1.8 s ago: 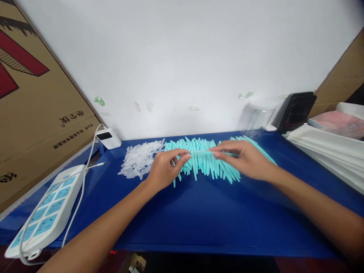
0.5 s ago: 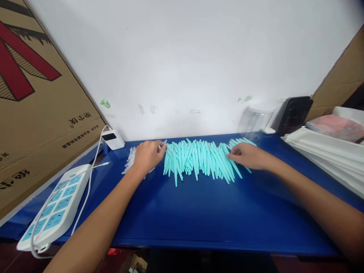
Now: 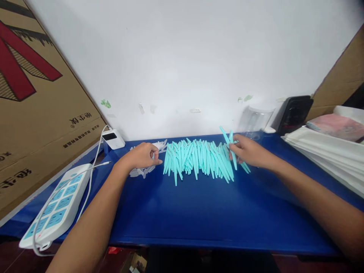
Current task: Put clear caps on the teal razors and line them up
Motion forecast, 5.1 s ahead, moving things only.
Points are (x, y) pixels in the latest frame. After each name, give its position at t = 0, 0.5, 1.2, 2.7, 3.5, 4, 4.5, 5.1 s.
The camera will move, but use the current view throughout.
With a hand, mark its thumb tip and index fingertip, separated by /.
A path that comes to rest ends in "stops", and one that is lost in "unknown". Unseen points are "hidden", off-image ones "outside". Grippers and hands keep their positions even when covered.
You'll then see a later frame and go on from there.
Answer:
teal razor: (233, 152) (220, 145) (208, 150) (239, 141) hidden hidden hidden hidden
teal razor: (227, 140) (230, 141) (228, 142) (247, 137) (241, 139) (234, 136) (220, 149) (210, 156)
clear plastic cap: hidden (155, 161) (184, 154) (228, 138) hidden hidden hidden hidden
clear plastic cap: hidden hidden hidden hidden hidden (159, 156) (173, 149) (189, 159)
left hand: (162, 162)/(154, 162) (156, 169)/(152, 167) (183, 157)/(183, 157) (181, 153)/(177, 158) (157, 159)/(153, 158) (163, 159)/(158, 158) (176, 151)/(173, 151) (190, 162)/(190, 159)
right hand: (228, 147)/(233, 147) (222, 144)/(223, 150) (217, 150)/(220, 158) (243, 141)/(245, 146) (235, 137)/(239, 147) (233, 137)/(232, 145) (220, 150)/(214, 153) (213, 157)/(215, 158)

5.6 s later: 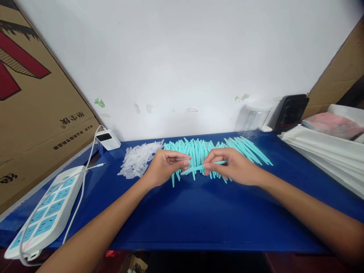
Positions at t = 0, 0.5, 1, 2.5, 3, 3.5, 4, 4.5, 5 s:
teal razor: (205, 166) (208, 154) (207, 158) hidden hidden hidden hidden hidden hidden
teal razor: hidden hidden hidden hidden (216, 140) (208, 151) (210, 149) stops
teal razor: hidden hidden hidden hidden (222, 137) (218, 147) (216, 143) stops
clear plastic cap: (186, 172) (185, 157) (189, 159) hidden hidden hidden hidden hidden hidden
left hand: (193, 165)/(193, 162) (185, 155)/(183, 165) (191, 161)/(184, 173) (181, 154)/(183, 157) (183, 152)/(180, 148) (185, 152)/(183, 151) (181, 152)/(186, 151) (184, 153)/(183, 152) (181, 150)/(180, 152)
right hand: (204, 169)/(207, 171) (210, 155)/(213, 156) (209, 162)/(211, 163) (226, 160)/(238, 163) (220, 141)/(221, 149) (213, 152)/(219, 161) (214, 150)/(220, 158) (214, 150)/(219, 158) (215, 149)/(223, 159)

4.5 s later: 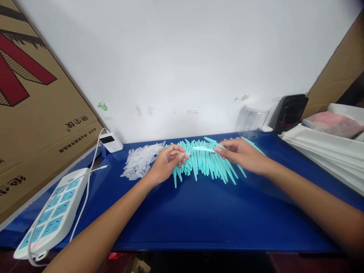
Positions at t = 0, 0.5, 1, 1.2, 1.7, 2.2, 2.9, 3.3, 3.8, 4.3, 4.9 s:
teal razor: (212, 149) (213, 148) (212, 149) (210, 152) (207, 154) (207, 154) (204, 157) (207, 154) (250, 143) hidden hidden
teal razor: (218, 144) (218, 143) (219, 143) (218, 146) (217, 149) (216, 149) (214, 151) (217, 148) (249, 136) hidden hidden
clear plastic cap: (185, 155) (181, 153) (178, 151) (185, 151) (189, 154) (190, 155) (192, 159) (194, 153) hidden hidden hidden
left hand: (186, 153)/(184, 153) (183, 151)/(181, 153) (184, 149)/(183, 154) (185, 151)/(187, 153) (188, 154)/(186, 153) (189, 156)/(186, 154) (193, 160)/(190, 159) (192, 159)/(190, 156) (180, 152)/(179, 156) (176, 151)/(174, 157) (177, 152)/(174, 157)
right hand: (215, 150)/(220, 158) (216, 149)/(224, 159) (215, 150)/(223, 160) (214, 152)/(223, 163) (213, 155)/(221, 165) (213, 153)/(224, 164) (210, 155)/(221, 166) (213, 150)/(223, 162) (245, 138)/(251, 141) (223, 160)/(235, 163) (226, 158)/(235, 161)

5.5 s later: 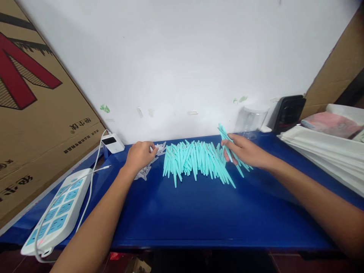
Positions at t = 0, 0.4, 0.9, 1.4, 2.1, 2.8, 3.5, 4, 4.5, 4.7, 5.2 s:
teal razor: (227, 148) (217, 143) (215, 148) (206, 154) (204, 162) (218, 143) hidden hidden hidden hidden hidden
bunch of teal razors: (226, 137) (227, 140) (224, 142) (222, 144) (217, 151) (228, 137) (237, 141) (233, 143) (229, 145) (231, 142) (229, 152)
clear plastic cap: hidden hidden (161, 152) (187, 155) (193, 162) (208, 139) hidden hidden hidden hidden hidden
left hand: (158, 149)/(155, 152) (158, 160)/(154, 161) (165, 154)/(160, 156) (184, 158)/(185, 157) (190, 162)/(190, 162) (182, 152)/(180, 153) (173, 150)/(171, 154) (172, 151)/(171, 155) (173, 150)/(171, 155) (172, 150)/(170, 154) (157, 151)/(155, 153)
right hand: (220, 142)/(222, 148) (220, 141)/(219, 149) (216, 146)/(224, 157) (214, 154)/(219, 158) (209, 162)/(215, 166) (222, 142)/(233, 150) (233, 143)/(236, 153) (226, 159)/(237, 163) (228, 150)/(235, 155) (229, 147)/(233, 152) (220, 165)/(234, 165)

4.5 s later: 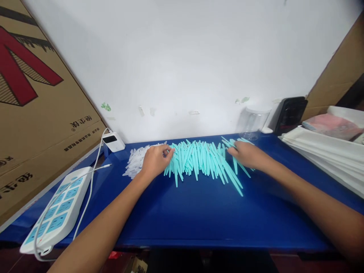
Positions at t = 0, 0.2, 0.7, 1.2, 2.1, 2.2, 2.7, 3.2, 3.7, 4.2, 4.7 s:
teal razor: hidden hidden hidden hidden (213, 152) (210, 154) (208, 162) (209, 160) (208, 166) (229, 143) hidden
bunch of teal razors: (231, 145) (234, 142) (232, 152) (231, 144) (221, 145) (220, 145) (221, 152) (224, 150) (220, 155) (235, 135) (245, 137)
clear plastic cap: hidden hidden hidden hidden (188, 155) (189, 155) (193, 159) (195, 159) (198, 165) (219, 140) hidden
left hand: (174, 149)/(172, 154) (173, 149)/(171, 154) (159, 150)/(156, 152) (157, 164)/(152, 165) (188, 155)/(187, 155) (189, 156)/(189, 157) (190, 158)/(191, 159) (191, 159)/(192, 160) (197, 163)/(196, 166) (193, 159)/(191, 163) (182, 155)/(180, 158)
right hand: (230, 150)/(236, 155) (231, 147)/(235, 152) (222, 165)/(236, 166) (227, 150)/(235, 154) (216, 151)/(216, 159) (216, 154)/(213, 158) (214, 165)/(210, 163) (216, 164)/(211, 161) (211, 170)/(206, 168) (231, 142)/(236, 148) (241, 142)/(246, 147)

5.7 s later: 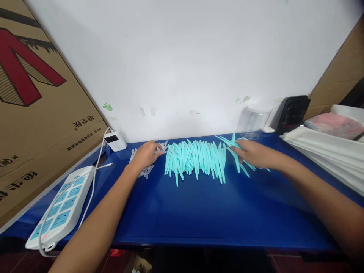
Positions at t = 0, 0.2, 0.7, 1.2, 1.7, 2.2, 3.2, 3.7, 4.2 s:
bunch of teal razors: (231, 143) (232, 140) (227, 140) (223, 150) (221, 149) (219, 154) (250, 133) (233, 152) (232, 139)
teal razor: (235, 152) (235, 152) (228, 152) (216, 157) (206, 157) (206, 162) hidden hidden hidden
clear plastic cap: hidden hidden (164, 146) (187, 152) (193, 156) (196, 164) hidden hidden hidden
left hand: (162, 153)/(161, 150) (164, 153)/(163, 153) (163, 149)/(164, 150) (186, 153)/(187, 150) (190, 157)/(191, 154) (197, 165)/(199, 164) (183, 148)/(181, 151) (179, 147)/(177, 151) (160, 150)/(160, 148)
right hand: (229, 148)/(238, 154) (227, 143)/(232, 150) (221, 143)/(223, 152) (215, 154)/(215, 164) (212, 157)/(229, 162) (208, 159)/(228, 164) (250, 137)/(253, 142) (229, 160)/(236, 163) (232, 144)/(234, 147)

